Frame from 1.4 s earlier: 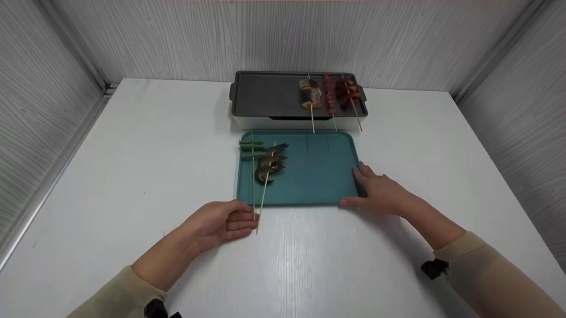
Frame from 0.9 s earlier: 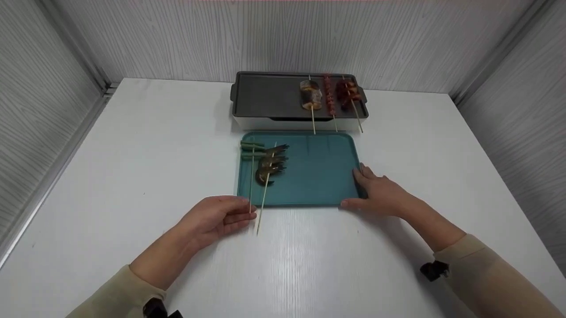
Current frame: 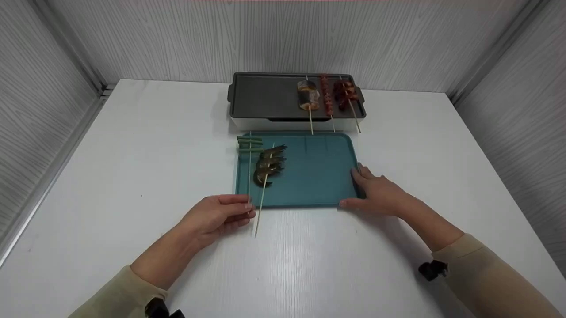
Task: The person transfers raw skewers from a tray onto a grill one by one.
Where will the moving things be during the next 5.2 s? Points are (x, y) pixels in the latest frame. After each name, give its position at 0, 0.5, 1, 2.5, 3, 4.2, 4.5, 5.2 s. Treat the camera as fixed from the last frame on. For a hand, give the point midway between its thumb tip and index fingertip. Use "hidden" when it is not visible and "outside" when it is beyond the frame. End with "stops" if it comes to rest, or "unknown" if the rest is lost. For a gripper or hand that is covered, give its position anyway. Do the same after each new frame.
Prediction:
green vegetable skewer: (250, 144) (253, 135) (250, 101) (247, 87) stops
left hand: (248, 199) (247, 196) (243, 169) (245, 129) (245, 130) (238, 177) (241, 199) (253, 215)

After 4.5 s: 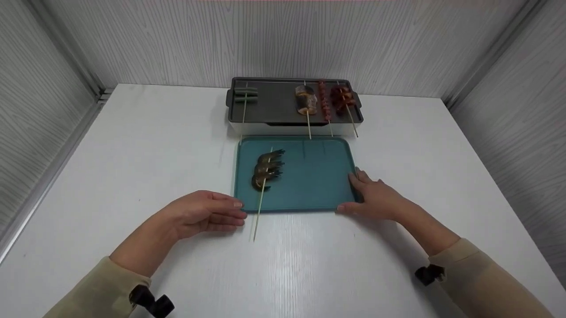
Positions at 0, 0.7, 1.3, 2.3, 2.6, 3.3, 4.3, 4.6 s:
shrimp skewer: (267, 170) (267, 170) (268, 170) (268, 168) (268, 168) (275, 122) (276, 91) (277, 95)
left hand: (239, 203) (251, 219) (256, 217) (259, 211) (259, 211) (267, 173) (280, 127) (281, 127)

